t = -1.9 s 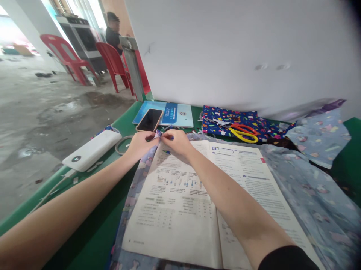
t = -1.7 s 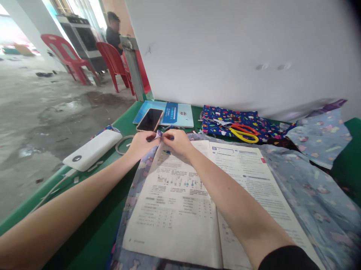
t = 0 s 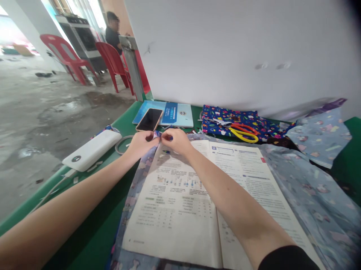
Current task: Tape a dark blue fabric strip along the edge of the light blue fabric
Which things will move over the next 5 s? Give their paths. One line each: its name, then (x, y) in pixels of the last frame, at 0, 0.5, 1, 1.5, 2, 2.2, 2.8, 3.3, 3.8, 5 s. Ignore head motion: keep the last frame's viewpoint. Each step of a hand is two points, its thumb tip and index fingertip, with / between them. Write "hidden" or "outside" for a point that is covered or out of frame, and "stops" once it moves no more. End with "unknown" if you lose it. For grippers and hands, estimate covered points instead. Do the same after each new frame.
left hand: (159, 139)/(158, 141) (159, 140)/(160, 140) (160, 140)/(160, 141) (160, 140)/(159, 142) (161, 140)/(161, 141) (160, 140)/(159, 141) (158, 138)/(158, 139) (157, 138)/(156, 141) (157, 139)/(156, 133) (155, 143)/(160, 136)
right hand: (163, 139)/(162, 141) (163, 141)/(163, 142) (163, 141)/(163, 142) (164, 141)/(163, 142) (163, 140)/(163, 141) (163, 139)/(163, 140) (173, 129)/(173, 131) (187, 131)/(183, 128) (174, 140)/(166, 137) (170, 144)/(165, 145)

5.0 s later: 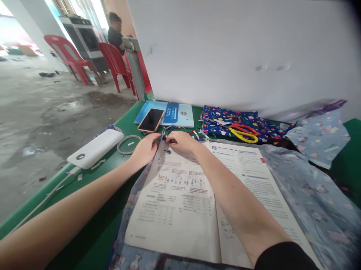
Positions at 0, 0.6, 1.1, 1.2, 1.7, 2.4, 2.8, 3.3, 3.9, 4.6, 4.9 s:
dark blue patterned fabric strip: (132, 197) (130, 196) (129, 197) (129, 197) (138, 196) (139, 196) (140, 197) (141, 196) (141, 197) (142, 192) (142, 193)
left hand: (156, 143)/(161, 136) (154, 143)/(158, 135) (154, 143)/(159, 134) (155, 143)/(159, 135) (170, 149)/(166, 136) (174, 153)/(169, 138) (176, 153)/(172, 139) (176, 153)/(170, 139) (178, 153)/(172, 139) (167, 136)/(171, 137) (166, 136)/(169, 137)
right hand: (171, 144)/(166, 145) (176, 125)/(175, 126) (178, 130)/(175, 125) (184, 128)/(185, 115) (177, 143)/(173, 146) (171, 138)/(172, 142) (172, 136)/(173, 141) (173, 132)/(174, 139) (173, 137)/(175, 139) stops

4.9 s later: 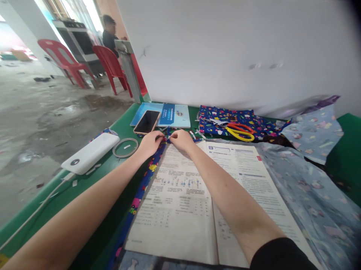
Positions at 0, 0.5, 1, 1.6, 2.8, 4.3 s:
dark blue patterned fabric strip: (139, 196) (136, 195) (139, 196) (140, 196) (141, 198) (137, 204)
light blue patterned fabric: (305, 197) (305, 196) (305, 197) (304, 195) (303, 194) (318, 214)
left hand: (162, 137)/(165, 138) (159, 134)/(162, 135) (163, 137)/(167, 134) (161, 138)/(165, 135) (171, 152)/(168, 139) (162, 161)/(160, 148)
right hand: (171, 139)/(169, 140) (168, 142)/(169, 141) (167, 138)/(169, 142) (168, 138)/(169, 140) (170, 139)/(169, 140) (196, 165)/(195, 150)

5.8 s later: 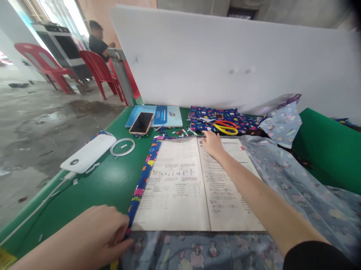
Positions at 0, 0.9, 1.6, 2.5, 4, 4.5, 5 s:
dark blue patterned fabric strip: (142, 182) (143, 181) (144, 174) hidden hidden (145, 172) (144, 174)
light blue patterned fabric: (279, 181) (281, 181) (282, 177) hidden (283, 175) (284, 179) (285, 180)
open textbook: (203, 178) (203, 178) (203, 178) (199, 170) hidden (203, 169) (202, 169)
right hand: (203, 138)/(201, 133) (198, 143)/(199, 141) (194, 147)/(199, 138) (193, 142)/(199, 134) (164, 248)/(174, 225) outside (227, 233)/(225, 234)

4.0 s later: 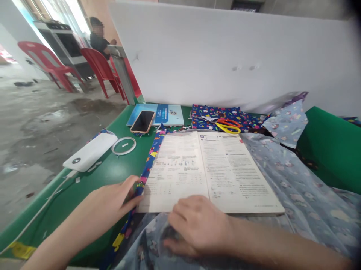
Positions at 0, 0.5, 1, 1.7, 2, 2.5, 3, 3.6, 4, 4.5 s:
dark blue patterned fabric strip: hidden (146, 173) (144, 175) (147, 170) (145, 170) (143, 174) (142, 180) (141, 180) (145, 178) (146, 174)
light blue patterned fabric: (288, 177) (289, 179) (290, 181) (292, 170) (289, 168) (284, 160) (287, 178) (283, 174) stops
right hand: (164, 248)/(175, 225) outside (228, 235)/(226, 236) (277, 183)/(277, 188) (276, 182)/(277, 185) (250, 181)/(248, 169) (174, 238)/(157, 207) (174, 233)/(157, 207) (171, 236)/(155, 207) (155, 215)/(142, 190)

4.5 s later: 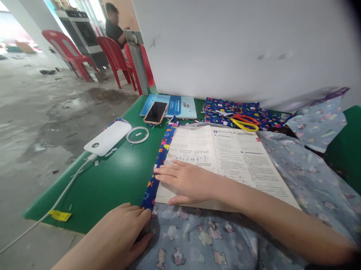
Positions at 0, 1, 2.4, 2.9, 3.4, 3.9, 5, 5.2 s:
light blue patterned fabric: (309, 178) (295, 162) stops
left hand: (150, 229)/(144, 236) (157, 180)/(152, 177) (182, 134)/(179, 123) (185, 138)/(184, 129) unknown
right hand: (168, 204)/(155, 179) (167, 210)/(154, 177) (209, 127)/(205, 129) (206, 134)/(201, 130) (204, 134)/(200, 130) (204, 134)/(200, 130) (172, 108)/(170, 110) (171, 108)/(170, 110)

